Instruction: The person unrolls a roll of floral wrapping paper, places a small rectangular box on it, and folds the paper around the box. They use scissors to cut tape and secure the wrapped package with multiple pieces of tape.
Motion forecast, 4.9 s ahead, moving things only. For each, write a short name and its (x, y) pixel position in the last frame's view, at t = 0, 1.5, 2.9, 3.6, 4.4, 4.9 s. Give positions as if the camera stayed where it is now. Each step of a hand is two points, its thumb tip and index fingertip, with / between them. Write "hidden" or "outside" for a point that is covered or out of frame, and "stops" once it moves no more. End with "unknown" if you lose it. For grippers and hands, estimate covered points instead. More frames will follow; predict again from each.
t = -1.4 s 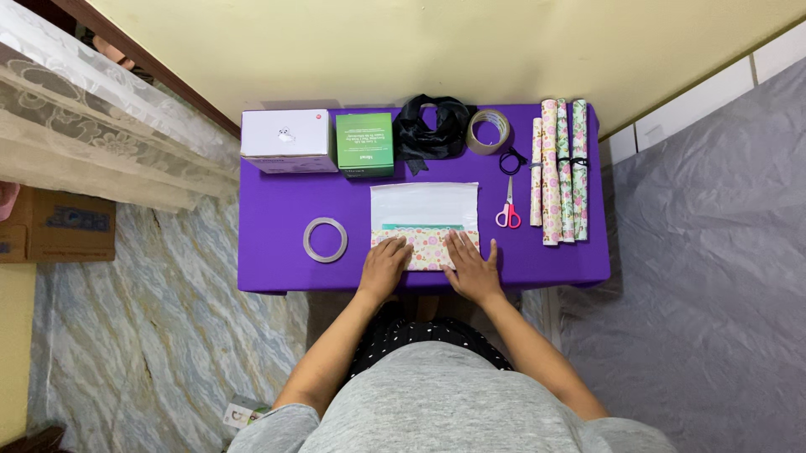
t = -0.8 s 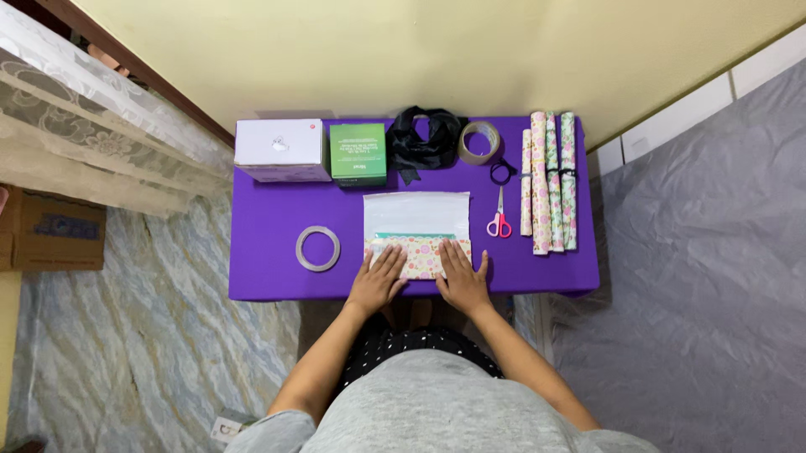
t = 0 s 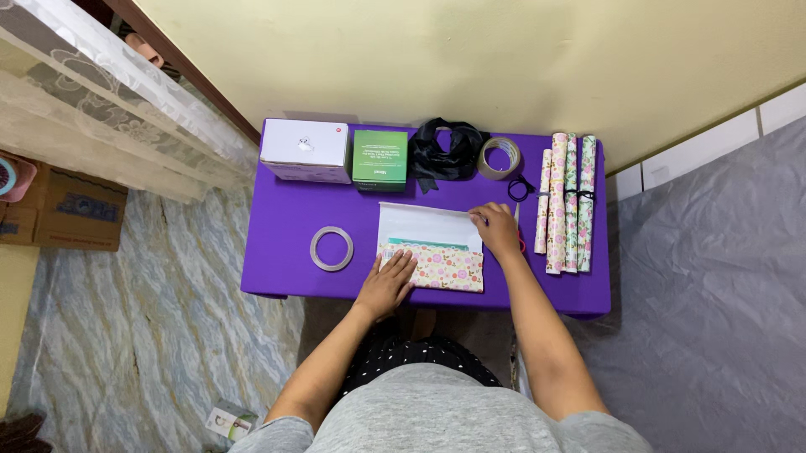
floral wrapping paper around a small teal box: (431, 248) (433, 266) (433, 263) (424, 239) stops
left hand: (411, 285)/(414, 260) (411, 287)/(403, 276) (413, 287)/(413, 266) (420, 295)/(418, 271) (426, 303)/(424, 274) (427, 282)/(423, 259)
right hand: (472, 217)/(472, 213) (474, 291)/(467, 282) (446, 291)/(442, 274) (451, 247)/(438, 236) (439, 266)/(433, 243) (440, 258)/(433, 236)

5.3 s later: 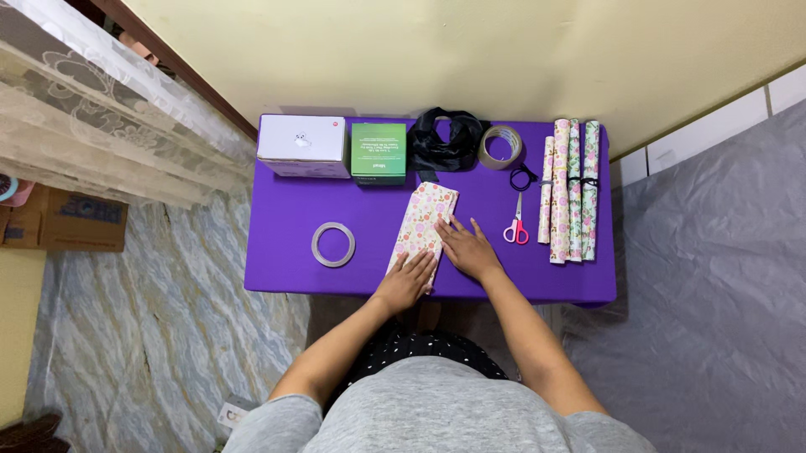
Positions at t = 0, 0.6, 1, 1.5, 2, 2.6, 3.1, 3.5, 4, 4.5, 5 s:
thin roll of clear tape: (332, 244) (332, 244) (332, 244) (339, 236) (397, 231) (427, 242) (424, 248) (427, 255) (427, 260) (430, 285) (436, 304)
left hand: (430, 287)/(433, 259) (431, 293)/(432, 267) (371, 254)/(354, 235) (354, 248)/(342, 225) (392, 254)/(369, 217) (414, 275)/(395, 226) (419, 282)/(402, 233) (423, 285)/(407, 235) (426, 289)/(413, 238) (438, 290)/(433, 241) (438, 288)/(446, 255)
right hand: (444, 246)/(437, 225) (442, 246)/(438, 224) (436, 246)/(438, 223) (435, 247)/(438, 224) (445, 244)/(440, 232) (436, 252)/(432, 223) (440, 254)/(441, 244) (439, 251)/(443, 246) (448, 248)/(447, 238) (449, 254)/(453, 248) (453, 247)/(459, 241)

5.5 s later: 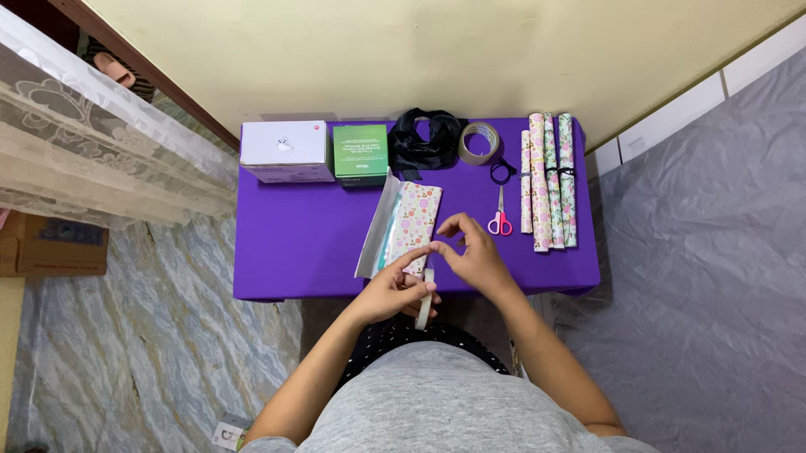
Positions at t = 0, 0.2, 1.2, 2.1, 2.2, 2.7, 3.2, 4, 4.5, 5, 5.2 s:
thin roll of clear tape: (424, 299) (421, 298) (419, 296) (419, 297) (419, 297) (418, 294) (419, 297) (417, 302) (421, 302) (344, 228) (301, 224)
pink and white scissors: (500, 215) (500, 215) (483, 213) (465, 268) (466, 267) (500, 208) (499, 220) stops
left hand: (430, 285)/(432, 249) (426, 284)/(428, 248) (424, 280)/(429, 245) (429, 285)/(433, 245) (429, 285)/(433, 243) (426, 286)/(426, 241) (426, 290)/(428, 246) (428, 297)/(435, 256) (428, 296)/(430, 248) (367, 244)/(348, 218) (328, 234)/(316, 220)
right hand: (434, 245)/(445, 233) (469, 210)/(479, 206) (483, 230)/(486, 222) (481, 287)/(470, 276) (481, 284)/(471, 274) (493, 223)/(509, 218) (487, 232)/(502, 233) (437, 261)/(436, 252) (436, 248)/(436, 244) (471, 223)/(472, 221) (478, 228)/(479, 226)

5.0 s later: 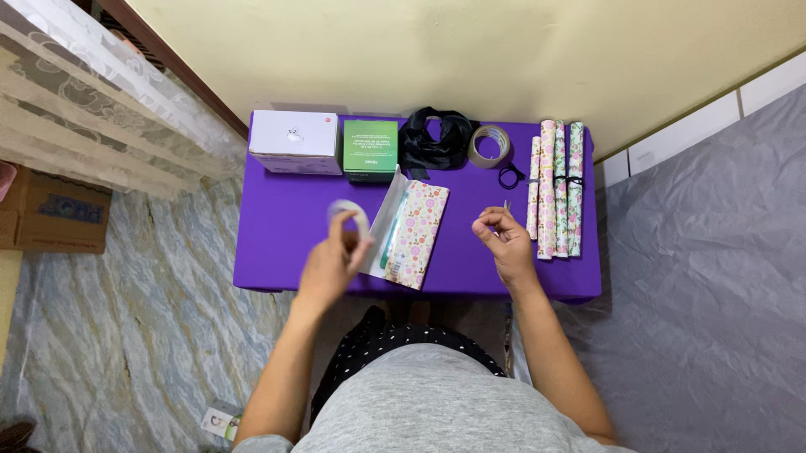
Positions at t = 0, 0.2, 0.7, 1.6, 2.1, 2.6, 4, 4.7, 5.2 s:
floral wrapping paper around a small teal box: (408, 232) (408, 232) (408, 232) (421, 232) (419, 231) (419, 231) (418, 230) (417, 235) (425, 239)
thin roll of clear tape: (349, 224) (304, 217) (308, 228) stops
left hand: (370, 242)/(353, 214) (331, 229)/(320, 214) (332, 243)/(318, 235) (415, 241)/(408, 240) (422, 251)/(414, 247) (411, 258)/(417, 240) (414, 257)/(427, 233) (402, 238)/(390, 236) (407, 243)/(405, 245)
right hand: (476, 227)/(478, 225) (483, 233)/(484, 231) (497, 244)/(498, 243) (434, 246)/(467, 216) (436, 243)/(456, 218) (450, 234)/(436, 235) (436, 233)/(435, 238) (434, 233)/(431, 238) (441, 241)/(444, 237)

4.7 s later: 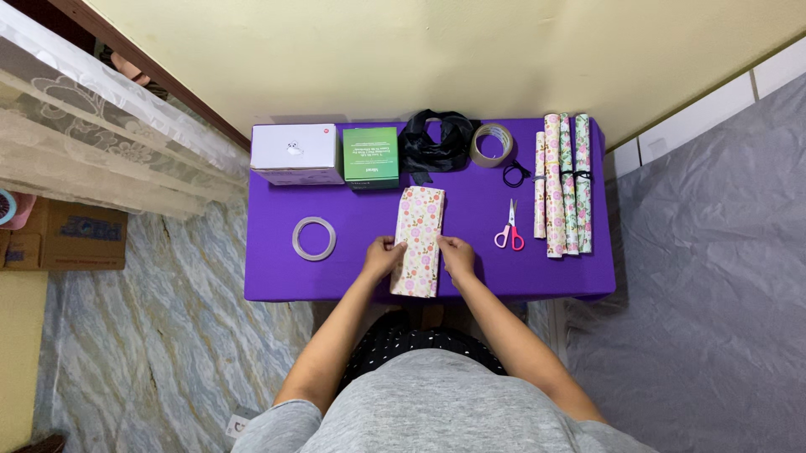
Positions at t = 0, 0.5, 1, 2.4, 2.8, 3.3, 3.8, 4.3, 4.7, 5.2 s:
floral wrapping paper around a small teal box: (418, 242) (425, 244) (432, 238) (434, 238) (430, 240) (430, 237) (431, 239) (433, 232) (438, 232) (440, 231)
left hand: (407, 242)/(395, 240) (411, 247)/(410, 249) (428, 244)/(414, 243) (426, 223)/(419, 232) (421, 213)/(415, 212) (419, 224)/(415, 218) (422, 226)/(417, 223) (423, 228)/(404, 207) (424, 233)/(425, 212) (428, 234)/(428, 223)
right hand: (438, 235)/(436, 241) (445, 244)/(449, 239) (442, 232)/(453, 232) (452, 229)/(456, 232) (444, 238)/(449, 234) (446, 230)/(462, 197) (450, 235)/(455, 214) (454, 225)/(455, 213) (456, 229)/(457, 218) (455, 227)/(455, 222)

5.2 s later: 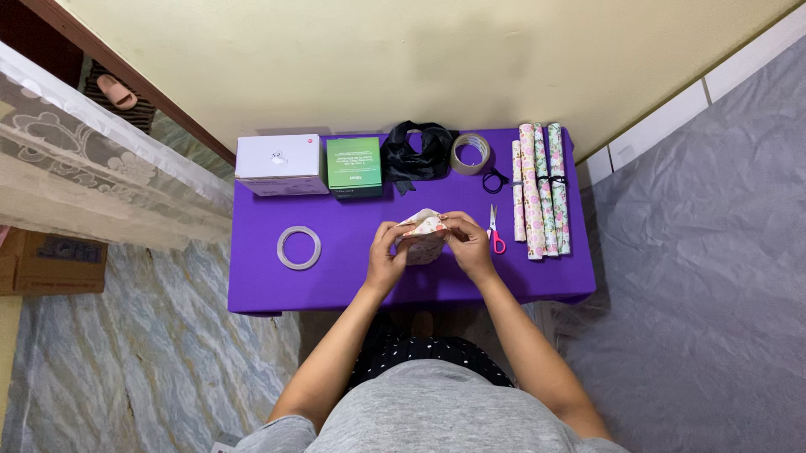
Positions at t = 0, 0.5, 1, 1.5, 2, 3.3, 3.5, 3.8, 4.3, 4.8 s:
left hand: (412, 239)/(412, 228) (415, 233)/(410, 229) (415, 229)/(412, 229) (417, 227)/(414, 231) (416, 227)/(410, 210) (405, 240)/(420, 227) (400, 248)/(422, 232) (402, 251)/(427, 238) (398, 241)/(419, 229) (404, 223)/(398, 199)
right hand: (438, 231)/(438, 227) (438, 227)/(436, 225) (437, 226)/(436, 224) (440, 225)/(437, 224) (439, 226)/(443, 229) (446, 240)/(433, 232) (450, 240)/(437, 232) (442, 247)/(443, 235) (426, 229)/(430, 214) (424, 207)/(423, 204)

